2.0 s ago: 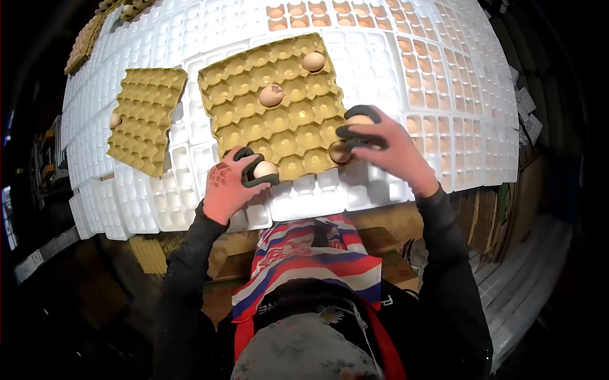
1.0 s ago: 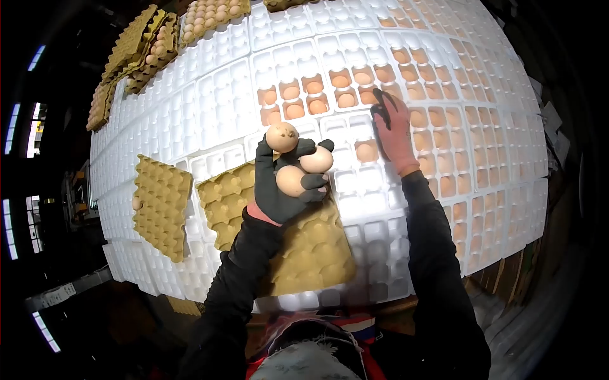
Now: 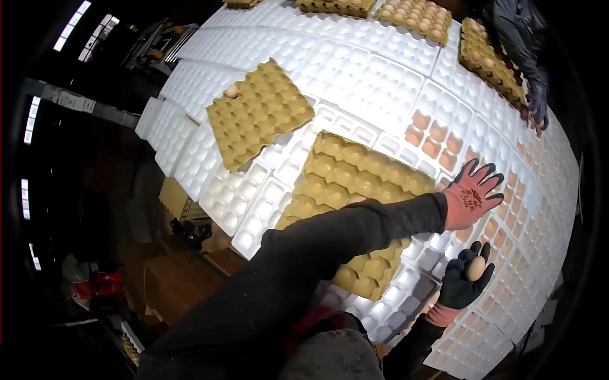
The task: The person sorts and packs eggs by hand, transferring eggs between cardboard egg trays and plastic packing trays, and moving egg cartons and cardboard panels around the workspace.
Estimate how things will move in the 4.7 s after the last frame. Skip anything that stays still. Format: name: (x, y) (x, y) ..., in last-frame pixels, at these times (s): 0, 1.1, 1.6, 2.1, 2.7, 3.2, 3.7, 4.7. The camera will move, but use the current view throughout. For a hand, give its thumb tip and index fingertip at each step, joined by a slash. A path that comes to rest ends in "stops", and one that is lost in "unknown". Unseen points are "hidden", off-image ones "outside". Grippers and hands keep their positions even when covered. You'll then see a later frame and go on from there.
speckled brown egg: (475, 268) (316, 167) (179, 214) (133, 238) (145, 235) hidden hidden hidden
stained brown egg: (357, 200) hidden hidden hidden (185, 251) (246, 258) (263, 254) (238, 214)
pale brown egg: (231, 91) (211, 130) (184, 201) (138, 223) (154, 230) hidden hidden (254, 139)
left hand: (480, 215)/(495, 198) (209, 146)/(209, 121) (173, 203)/(189, 206) (133, 229)/(140, 223) (156, 236)/(161, 237) (229, 246)/(233, 246) (250, 242)/(256, 241) (232, 214)/(240, 213)
right hand: (491, 267)/(488, 241) (325, 182)/(341, 146) (192, 221)/(199, 199) (142, 246)/(141, 229) (148, 229)/(153, 226) (287, 242)/(293, 239) (353, 223)/(356, 226) (254, 142)/(255, 138)

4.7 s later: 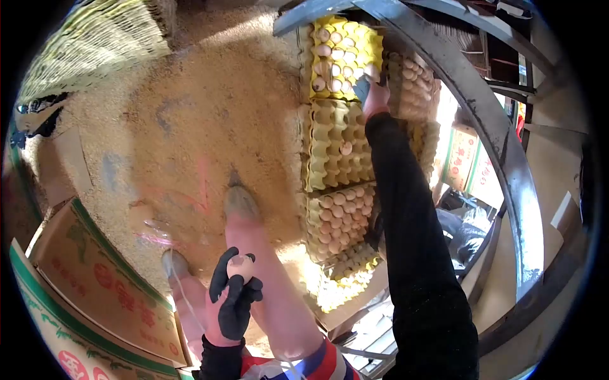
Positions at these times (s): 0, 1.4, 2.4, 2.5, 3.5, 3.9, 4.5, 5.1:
yellow cardboard egg tray: (448, 368) (448, 368) (448, 368) (446, 369) (529, 301) stops
pale brown egg: hidden hidden hidden hidden (474, 360) (481, 350) hidden hidden
left hand: (234, 279)/(235, 253) (232, 313)/(238, 294) outside outside/(461, 375) (477, 357)/(488, 347) (481, 352)/(480, 346) (453, 365)/(456, 358) (427, 373)/(425, 370)
right hand: (366, 76)/(370, 72) (342, 247)/(349, 243) outside outside (460, 360)/(468, 350) (450, 363)/(454, 357) (441, 369)/(441, 367) (420, 379)/(421, 374)

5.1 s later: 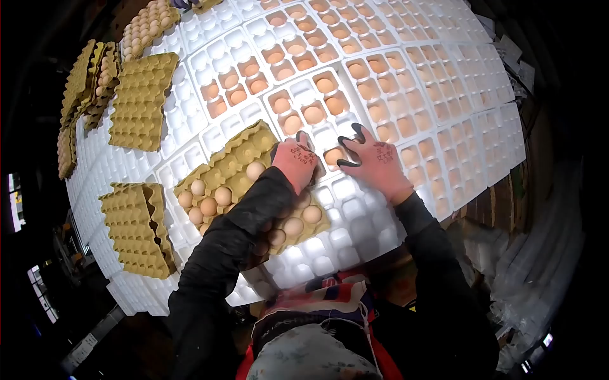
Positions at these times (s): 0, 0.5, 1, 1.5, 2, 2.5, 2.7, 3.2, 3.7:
left hand: (303, 176)/(308, 165) (267, 158)/(247, 126) (203, 201)/(192, 175) (223, 211)/(211, 187) (244, 214)/(238, 189) (339, 200)/(341, 186) (358, 213)/(369, 197) (345, 243)/(345, 223) (245, 233)/(250, 230)
right hand: (346, 161)/(347, 139) (294, 144)/(287, 120) (287, 179)/(272, 169) (273, 192)/(270, 184) (315, 109)/(317, 86) (379, 189)/(389, 168) (380, 197)/(391, 178) (363, 205)/(362, 179) (313, 234)/(296, 209)

